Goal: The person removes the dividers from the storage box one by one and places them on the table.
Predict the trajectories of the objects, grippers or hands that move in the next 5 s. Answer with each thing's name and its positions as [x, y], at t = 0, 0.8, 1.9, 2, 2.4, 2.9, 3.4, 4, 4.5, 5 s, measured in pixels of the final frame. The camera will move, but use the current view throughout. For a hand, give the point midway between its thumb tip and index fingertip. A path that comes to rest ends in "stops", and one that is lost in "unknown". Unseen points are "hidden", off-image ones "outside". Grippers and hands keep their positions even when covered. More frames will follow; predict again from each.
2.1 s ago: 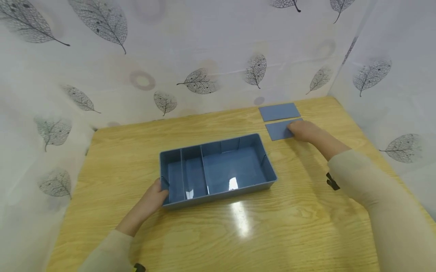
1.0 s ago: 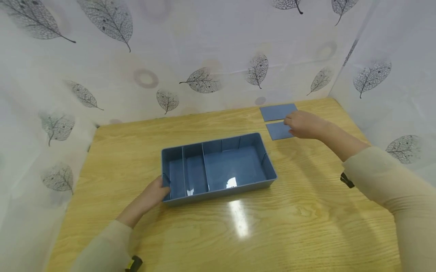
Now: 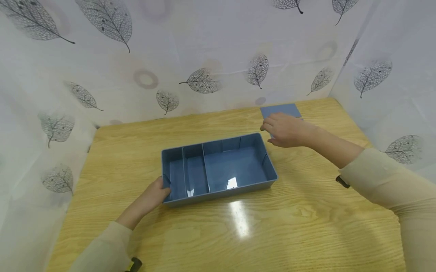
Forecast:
right hand: [266, 136] [244, 144] [208, 158] [207, 160] [205, 164] [204, 170] [203, 173] [204, 172] [203, 170] [202, 165]

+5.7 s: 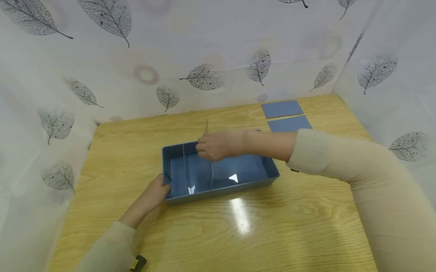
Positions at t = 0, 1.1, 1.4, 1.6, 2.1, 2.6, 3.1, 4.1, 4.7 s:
blue plastic divider: [210, 150] [245, 128] [254, 124] [263, 121] [278, 125] [295, 123] [300, 128] [302, 134] [300, 139]
right hand: [208, 151] [245, 129] [256, 127] [263, 125] [284, 121] [298, 122] [304, 126] [305, 134] [300, 137]

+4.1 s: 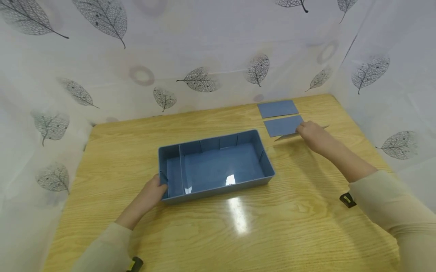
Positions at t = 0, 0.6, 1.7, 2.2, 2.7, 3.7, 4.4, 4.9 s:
blue plastic divider: [300, 134] [298, 138] [295, 143] stops
right hand: [303, 133] [298, 137] [299, 146] [298, 146] [298, 147] [290, 143] [271, 137] [251, 141]

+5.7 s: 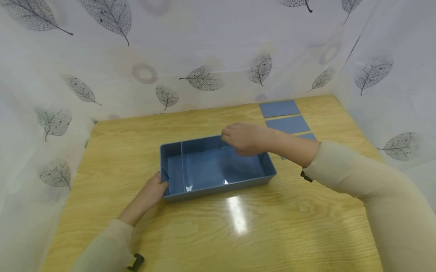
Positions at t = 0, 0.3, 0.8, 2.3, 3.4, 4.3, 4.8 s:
blue plastic divider: [184, 168] [184, 168] [184, 168] [183, 168] [183, 167] [180, 163] [180, 158]
right hand: [229, 143] [218, 147] [199, 156] [181, 170] [181, 170] [178, 165] [176, 161]

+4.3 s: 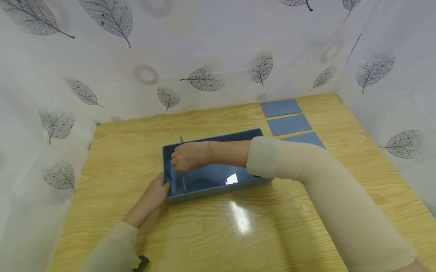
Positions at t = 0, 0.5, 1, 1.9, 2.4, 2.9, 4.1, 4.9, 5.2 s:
blue plastic divider: [183, 164] [182, 159] [191, 151] [228, 149] [254, 147] [282, 144] [319, 156] [318, 163] [316, 166]
right hand: [180, 166] [179, 162] [189, 153] [231, 148] [258, 144] [287, 144] [321, 157] [321, 165] [320, 169]

